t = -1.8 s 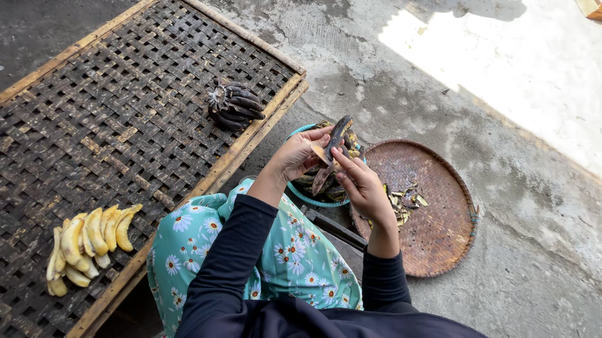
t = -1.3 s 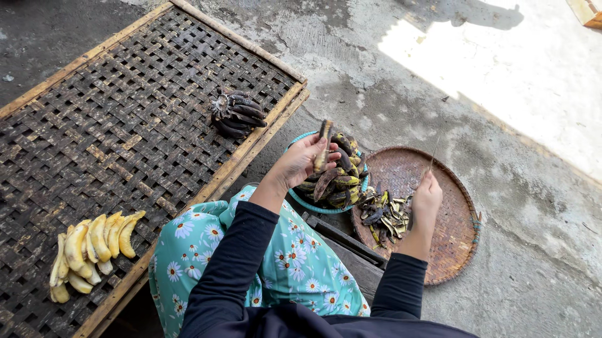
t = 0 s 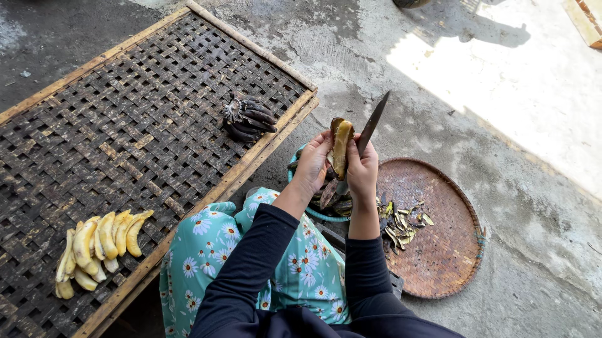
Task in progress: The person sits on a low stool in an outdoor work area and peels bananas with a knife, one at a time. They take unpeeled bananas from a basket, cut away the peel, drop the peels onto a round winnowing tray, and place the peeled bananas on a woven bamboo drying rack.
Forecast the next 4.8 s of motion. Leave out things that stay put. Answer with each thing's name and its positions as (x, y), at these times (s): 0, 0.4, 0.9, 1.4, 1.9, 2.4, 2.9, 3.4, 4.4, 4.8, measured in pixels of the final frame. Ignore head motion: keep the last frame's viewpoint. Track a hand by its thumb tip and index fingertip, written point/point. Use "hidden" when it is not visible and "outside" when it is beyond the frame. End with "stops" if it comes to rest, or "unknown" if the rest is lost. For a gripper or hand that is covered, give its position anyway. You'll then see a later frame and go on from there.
kitchen knife with dark handle: (369, 130) (372, 130) (372, 143) (390, 141) (447, 207) (384, 153) (410, 203) (333, 217) (286, 220) (245, 210)
small overripe banana: (341, 147) (345, 151) (344, 166) (349, 172) (335, 146) (329, 149) (312, 144) (311, 179) (292, 216) (259, 226)
left hand: (329, 134)/(336, 132) (333, 138)/(345, 153) (328, 137)/(344, 146) (352, 175)/(350, 145) (337, 159)/(332, 129) (337, 155)/(335, 135) (317, 121)/(316, 113) (293, 152)/(302, 145) (273, 188)/(286, 181) (242, 203)/(249, 193)
right hand: (350, 140)/(347, 137) (358, 137)/(355, 134) (357, 148)/(355, 147) (376, 143)/(373, 144) (418, 182)/(445, 175) (370, 155)/(369, 151) (420, 196)/(420, 182) (346, 246)/(339, 206) (304, 241)/(299, 211) (271, 229)/(258, 205)

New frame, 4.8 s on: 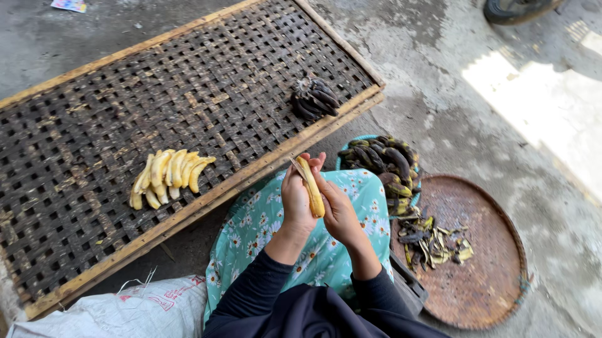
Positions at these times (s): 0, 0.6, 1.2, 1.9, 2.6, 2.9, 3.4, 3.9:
kitchen knife with dark handle: (300, 171) (261, 147) (454, 166) (472, 196) (472, 202) (471, 221) (447, 226) (449, 234)
small overripe banana: (310, 186) (236, 174) (169, 160) (169, 160) (169, 160) hidden hidden hidden
small overripe banana: hidden hidden hidden (329, 87) (416, 126) (451, 198) (434, 222) (432, 219)
left hand: (299, 163)/(307, 156) (241, 156)/(245, 152) (275, 117)/(278, 105) (337, 87)/(328, 79) (406, 131)/(420, 119) (452, 208)/(461, 195) (432, 226)/(442, 219) (434, 222)/(441, 213)
right hand: (319, 194)/(313, 169) (278, 160)/(266, 132) (446, 182)/(472, 168) (464, 210)/(485, 202) (471, 208)/(482, 195) (475, 224)/(479, 211) (446, 237)/(450, 231) (461, 230)/(444, 230)

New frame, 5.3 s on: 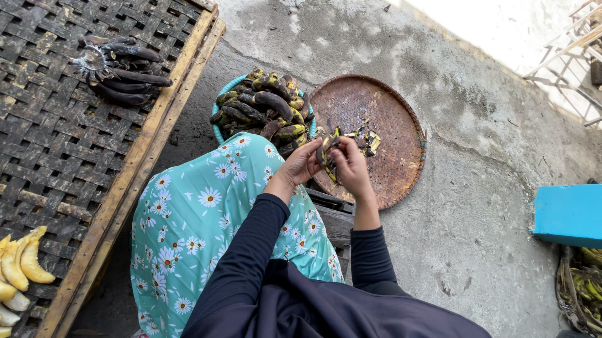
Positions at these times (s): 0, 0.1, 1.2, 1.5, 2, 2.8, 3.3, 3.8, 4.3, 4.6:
kitchen knife with dark handle: hidden hidden (329, 131) (331, 130) (334, 127) (341, 129) (342, 133) (363, 141) (331, 148) (328, 148)
small overripe banana: (325, 150) (328, 151) (322, 142) (323, 142) (324, 144) (322, 143) (317, 141) (302, 131) (314, 138) (317, 141)
left hand: (316, 140)/(327, 140) (319, 143)/(332, 138) (326, 147)/(328, 137) (325, 147)/(328, 137) (327, 148)/(328, 139) (323, 142)/(328, 137) (317, 136)/(322, 135) (306, 134)/(301, 122) (315, 138)/(310, 124) (324, 141)/(326, 133)
right hand: (333, 151)/(332, 142) (347, 140)/(345, 135) (327, 138)/(328, 132) (327, 141)/(328, 134) (327, 141)/(329, 136) (331, 135)/(329, 135) (331, 136)/(330, 137) (359, 142)/(370, 131) (324, 147)/(323, 146) (325, 152)/(324, 146)

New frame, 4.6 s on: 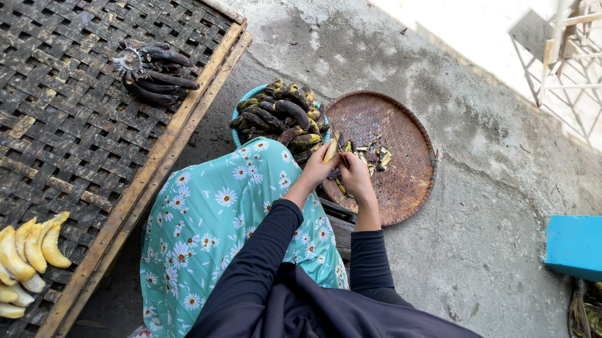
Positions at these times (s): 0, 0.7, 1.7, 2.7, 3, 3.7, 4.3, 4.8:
kitchen knife with dark handle: (342, 158) (397, 149) (342, 132) (369, 149) (371, 151) (354, 150) (384, 155) (365, 149)
small overripe banana: (331, 150) (330, 148) (331, 151) (338, 155) (331, 149) (331, 149) (353, 165) (336, 148)
left hand: (338, 151)/(340, 143) (333, 150)/(337, 147) (337, 150)/(333, 140) (340, 149)/(347, 151) (323, 139)/(328, 135) (327, 140)/(334, 138) (349, 166)/(356, 150) (320, 136)/(325, 133)
right hand: (339, 162)/(339, 156) (388, 160)/(394, 158) (337, 136)/(341, 134) (358, 143)/(355, 147) (362, 149)/(358, 150) (339, 159)/(343, 153) (376, 153)/(371, 150) (338, 153)/(344, 139)

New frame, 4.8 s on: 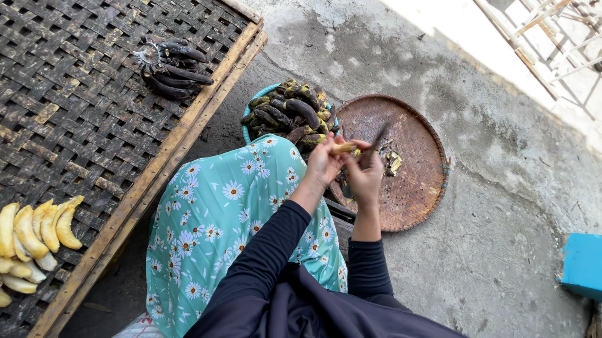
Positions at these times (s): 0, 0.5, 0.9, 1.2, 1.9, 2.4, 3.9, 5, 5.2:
kitchen knife with dark handle: (373, 150) (323, 162) (318, 164) (280, 164) (190, 165) (341, 124) (405, 163) (379, 167) (379, 187)
small overripe banana: (344, 148) (316, 131) (316, 137) (310, 152) (177, 178) (50, 212) (85, 205) stops
small overripe banana: hidden hidden hidden hidden hidden hidden (136, 18) (369, 176) (371, 178)
left hand: (329, 136)/(334, 133) (297, 101)/(310, 99) (295, 101)/(310, 101) (288, 113)/(305, 115) (172, 150)/(173, 137) (77, 180)/(69, 176) (133, 7)/(150, 17) (371, 186)/(374, 175) (368, 181)/(376, 171)
right hand: (345, 152)/(353, 139) (329, 177)/(332, 148) (327, 177)/(329, 147) (320, 172)/(320, 143) (204, 166)/(170, 140) (342, 138)/(359, 116) (401, 175)/(416, 165) (379, 178)/(387, 177) (389, 174)/(378, 177)

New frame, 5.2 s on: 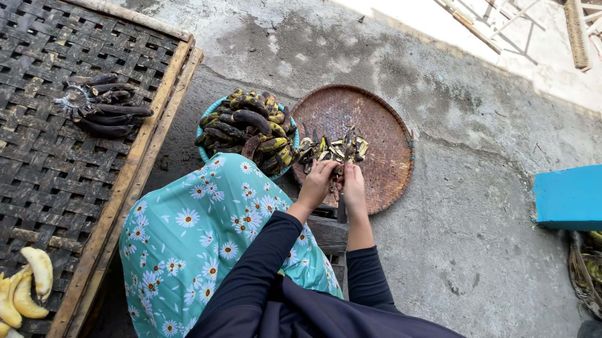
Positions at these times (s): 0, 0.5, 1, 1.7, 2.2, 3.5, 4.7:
kitchen knife with dark handle: (343, 178) (364, 178) (315, 165) (336, 186) (357, 179) (341, 160) (331, 159)
small overripe banana: (333, 171) (307, 148) (314, 159) (322, 158) (329, 175) (319, 157) (318, 155)
left hand: (331, 175)/(336, 164) (310, 147)/(307, 137) (314, 152)/(311, 150) (320, 158)/(316, 152) (332, 174)/(335, 171) (316, 154)/(318, 146) (320, 157)/(319, 147)
right hand: (350, 163)/(341, 168) (370, 165)/(373, 173) (317, 178)/(331, 152) (335, 162)/(334, 157) (357, 166)/(358, 163) (327, 163)/(335, 150) (320, 156)/(323, 151)

